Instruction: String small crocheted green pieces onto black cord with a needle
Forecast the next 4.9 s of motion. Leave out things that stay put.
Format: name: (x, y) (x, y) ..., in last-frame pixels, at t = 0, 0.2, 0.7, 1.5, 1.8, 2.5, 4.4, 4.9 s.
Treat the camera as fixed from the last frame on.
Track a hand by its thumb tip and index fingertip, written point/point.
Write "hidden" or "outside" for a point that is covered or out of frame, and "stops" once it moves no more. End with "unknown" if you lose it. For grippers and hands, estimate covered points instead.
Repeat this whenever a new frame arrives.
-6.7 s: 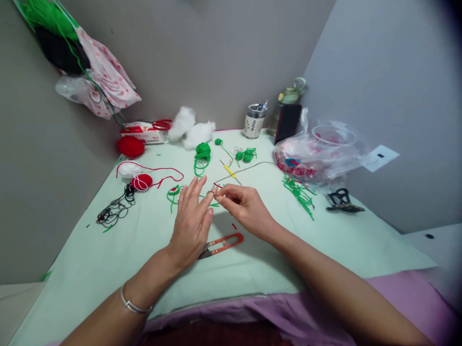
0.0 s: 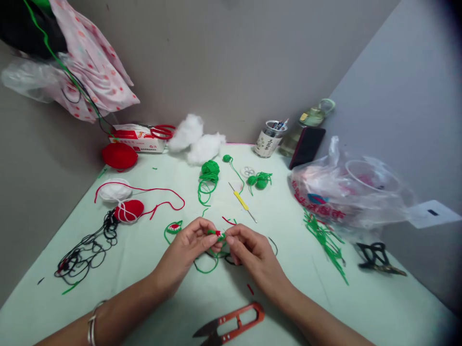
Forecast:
black cord: (231, 261) (229, 256) (234, 254) (225, 253) (225, 255) (236, 262) (297, 216) (285, 218)
metal sewing needle: (224, 235) (222, 232) (222, 228) (221, 237) (222, 241) (224, 236) (379, 193) hidden
crocheted green and red watermelon piece: (217, 236) (217, 235) (216, 229) (213, 233) (214, 236) (217, 238) (216, 247) (216, 246)
left hand: (218, 234)/(215, 233) (219, 235)/(217, 235) (214, 228)/(213, 231) (214, 230)/(216, 230) (218, 233)/(216, 231) (218, 235)/(219, 233) (220, 243)/(215, 245) (219, 242)/(216, 244)
right hand: (225, 236)/(223, 247) (225, 234)/(221, 246) (230, 226)/(223, 235) (229, 243)/(224, 250) (230, 245)/(226, 253) (229, 239)/(221, 242) (392, 192)/(398, 196) unknown

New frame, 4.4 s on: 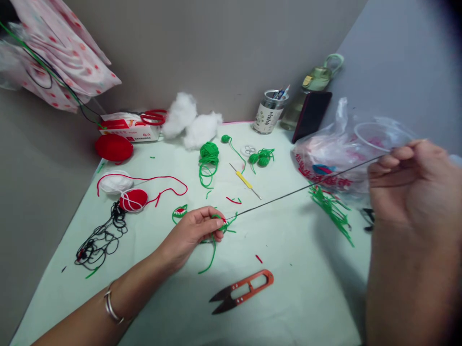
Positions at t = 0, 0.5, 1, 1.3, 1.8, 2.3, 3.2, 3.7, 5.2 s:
black cord: (303, 188) (290, 191) (275, 194) (265, 196) (234, 217) (233, 210) (259, 202) (260, 204) (285, 206)
metal sewing needle: (393, 152) hidden hidden hidden hidden hidden (228, 226) (226, 220) hidden
crocheted green and red watermelon piece: (222, 224) (223, 223) (223, 223) (223, 225) (222, 225) (224, 221) (216, 216) (216, 223) (225, 224)
left hand: (226, 220)/(222, 223) (225, 220)/(222, 222) (225, 219)/(222, 222) (226, 220)/(223, 224) (227, 221)/(224, 225) (227, 219)/(224, 218) (225, 217)/(216, 215) (219, 226)/(216, 224) (229, 224)/(228, 225)

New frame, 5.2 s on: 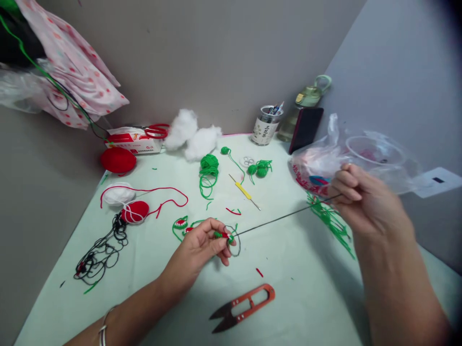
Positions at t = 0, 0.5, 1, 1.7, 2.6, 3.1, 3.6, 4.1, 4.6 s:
black cord: (283, 217) (230, 231) (256, 209) (259, 210) (246, 235) (245, 236) (246, 238) (245, 238) (245, 218)
left hand: (229, 236)/(227, 238) (227, 234)/(224, 233) (227, 235)/(222, 234) (228, 236)/(222, 236) (223, 242)/(229, 244) (224, 244)/(231, 245) (231, 243)/(230, 238) (230, 239)/(229, 235) (219, 237)/(227, 239)
right hand: (335, 167)/(342, 171) (233, 228)/(232, 246) (266, 200)/(263, 207) (272, 201)/(269, 209) (248, 224)/(244, 230) (248, 231)/(241, 234) (250, 230)/(242, 232) (248, 229)/(242, 233) (244, 237)/(238, 240)

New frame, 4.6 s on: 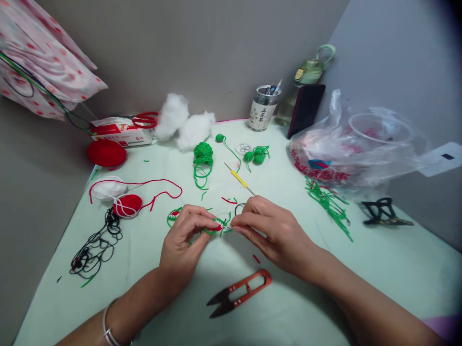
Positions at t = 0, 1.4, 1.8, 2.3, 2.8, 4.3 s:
black cord: (238, 206) (237, 207) (238, 229) (238, 230) hidden hidden
crocheted green and red watermelon piece: (217, 228) (222, 223) (221, 223) (221, 224) (217, 222) (209, 211)
left hand: (212, 227)/(220, 228) (219, 220)/(217, 217) (220, 220)/(218, 216) (221, 223)/(217, 219) (221, 222)/(215, 221) (210, 211)/(207, 207)
right hand: (237, 226)/(232, 228) (235, 220)/(229, 227) (229, 220)/(231, 225) (233, 221)/(230, 226) (227, 229)/(218, 223) unknown

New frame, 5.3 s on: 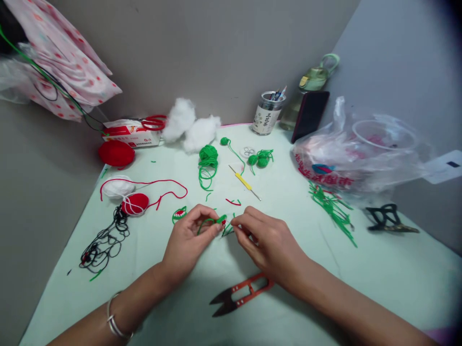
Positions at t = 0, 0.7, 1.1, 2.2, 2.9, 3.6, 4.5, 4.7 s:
black cord: (245, 236) (233, 242) (234, 247) (286, 197) (244, 199) stops
metal sewing needle: (230, 225) (229, 226) hidden hidden (230, 221) (235, 214) (235, 220) (234, 220)
crocheted green and red watermelon piece: (222, 222) (228, 232) (230, 235) (224, 226) (225, 220) (224, 217) (226, 221) (225, 221)
left hand: (223, 224)/(218, 222) (222, 234)/(233, 234) (228, 236)/(231, 235) (226, 226)/(220, 222) (226, 219)/(223, 227) (223, 219)/(217, 221) (225, 222)/(220, 222) (224, 223)/(220, 224)
right hand: (238, 227)/(231, 231) (234, 221)/(229, 227) (233, 228)/(234, 233) (380, 151)/(387, 150) (238, 229)/(230, 231) (245, 215)/(239, 219) (244, 220)/(236, 225) (240, 220)/(234, 223)

